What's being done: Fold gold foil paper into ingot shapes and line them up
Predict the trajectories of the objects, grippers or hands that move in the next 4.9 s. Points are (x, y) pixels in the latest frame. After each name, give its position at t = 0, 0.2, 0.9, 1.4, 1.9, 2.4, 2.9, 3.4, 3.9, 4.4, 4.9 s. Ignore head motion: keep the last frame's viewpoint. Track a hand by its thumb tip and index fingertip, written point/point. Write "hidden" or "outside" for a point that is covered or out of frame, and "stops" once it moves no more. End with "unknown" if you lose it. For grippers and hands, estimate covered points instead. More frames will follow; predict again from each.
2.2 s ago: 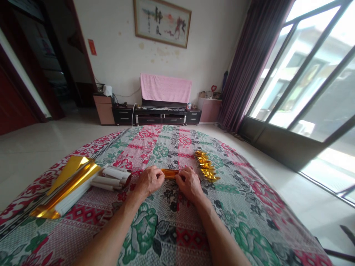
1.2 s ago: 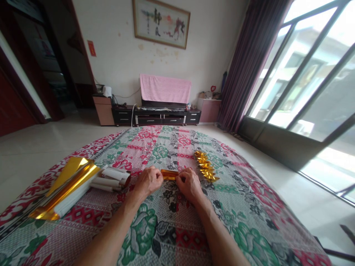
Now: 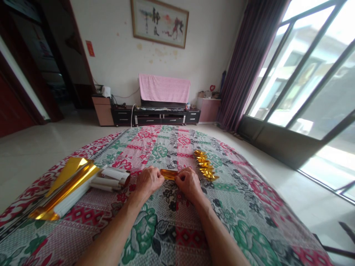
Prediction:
left hand: (158, 175)/(158, 178) (158, 175)/(158, 178) (159, 175)/(158, 176) (159, 175)/(160, 175) (159, 176)/(163, 179) (165, 176)/(163, 180) (160, 176)/(162, 178) (170, 176)/(163, 177) (163, 175)/(162, 178) stops
right hand: (178, 177)/(178, 181) (178, 177)/(178, 181) (179, 177)/(179, 179) (178, 176)/(177, 179) (179, 176)/(178, 179) (180, 176)/(178, 180) (180, 176)/(178, 179) (179, 176)/(178, 180) (177, 176)/(179, 179) (182, 175)/(180, 171) (177, 173)/(174, 172)

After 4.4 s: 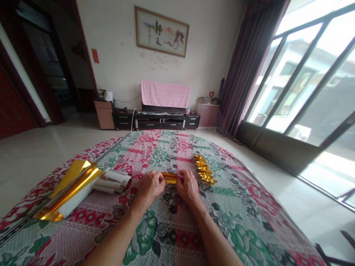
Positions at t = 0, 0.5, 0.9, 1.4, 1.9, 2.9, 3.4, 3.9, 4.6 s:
left hand: (163, 180)/(162, 182) (164, 180)/(162, 182) (163, 180)/(162, 182) (163, 180)/(162, 180) (163, 177)/(162, 180) (157, 173)/(157, 177) (161, 178)/(163, 180) stops
right hand: (182, 179)/(179, 174) (177, 177)/(174, 176) (177, 178)/(176, 177) (177, 178)/(176, 172) (177, 176)/(174, 176) (177, 173)/(176, 167) (174, 174)/(173, 164) (173, 179)/(172, 168) (173, 179)/(172, 169)

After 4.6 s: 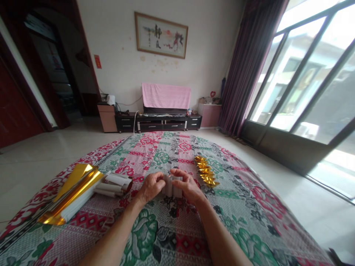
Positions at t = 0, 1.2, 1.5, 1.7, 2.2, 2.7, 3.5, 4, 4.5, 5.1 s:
small gold foil paper piece: (171, 186) (173, 179) (173, 180) (172, 181) (171, 182) (174, 184) (175, 185) (173, 180) (172, 181) (167, 185)
left hand: (162, 183)/(164, 184) (171, 181)/(166, 164) (170, 183)/(167, 165) (168, 183)/(169, 166) (167, 185)/(171, 174) (170, 186)/(174, 189) (172, 188)/(175, 188) (168, 187)/(174, 186) (162, 189)/(172, 173) (160, 184)/(170, 174)
right hand: (173, 182)/(172, 172) (176, 173)/(177, 168) (176, 174)/(177, 168) (176, 176)/(176, 169) (175, 180)/(173, 171) (181, 175)/(178, 170) (183, 179)/(179, 170) (179, 181)/(177, 169) (175, 181)/(173, 173) (173, 184)/(170, 183)

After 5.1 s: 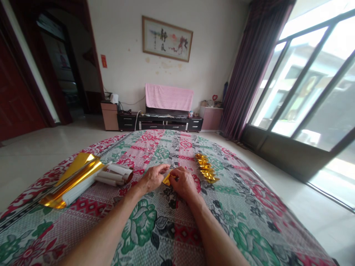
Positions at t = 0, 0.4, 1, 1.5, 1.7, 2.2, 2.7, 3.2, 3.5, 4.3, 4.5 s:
left hand: (160, 177)/(170, 168) (162, 176)/(170, 174) (166, 178)/(172, 175) (165, 177)/(170, 177) (164, 177)/(170, 177) (162, 178)/(168, 180) stops
right hand: (173, 177)/(170, 177) (172, 177)/(171, 179) (173, 176)/(171, 177) (173, 176)/(172, 177) (173, 176)/(172, 177) (173, 176)/(172, 177) (174, 176)/(171, 177) (175, 184)/(168, 185) (173, 185)/(167, 185) (172, 182)/(168, 185) (172, 182)/(168, 186)

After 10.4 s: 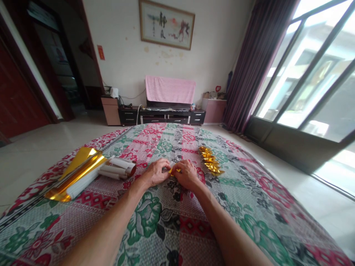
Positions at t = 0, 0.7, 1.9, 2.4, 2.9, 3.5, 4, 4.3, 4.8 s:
right hand: (176, 172)/(172, 172) (176, 172)/(171, 173) (175, 170)/(171, 166) (174, 171)/(175, 165) stops

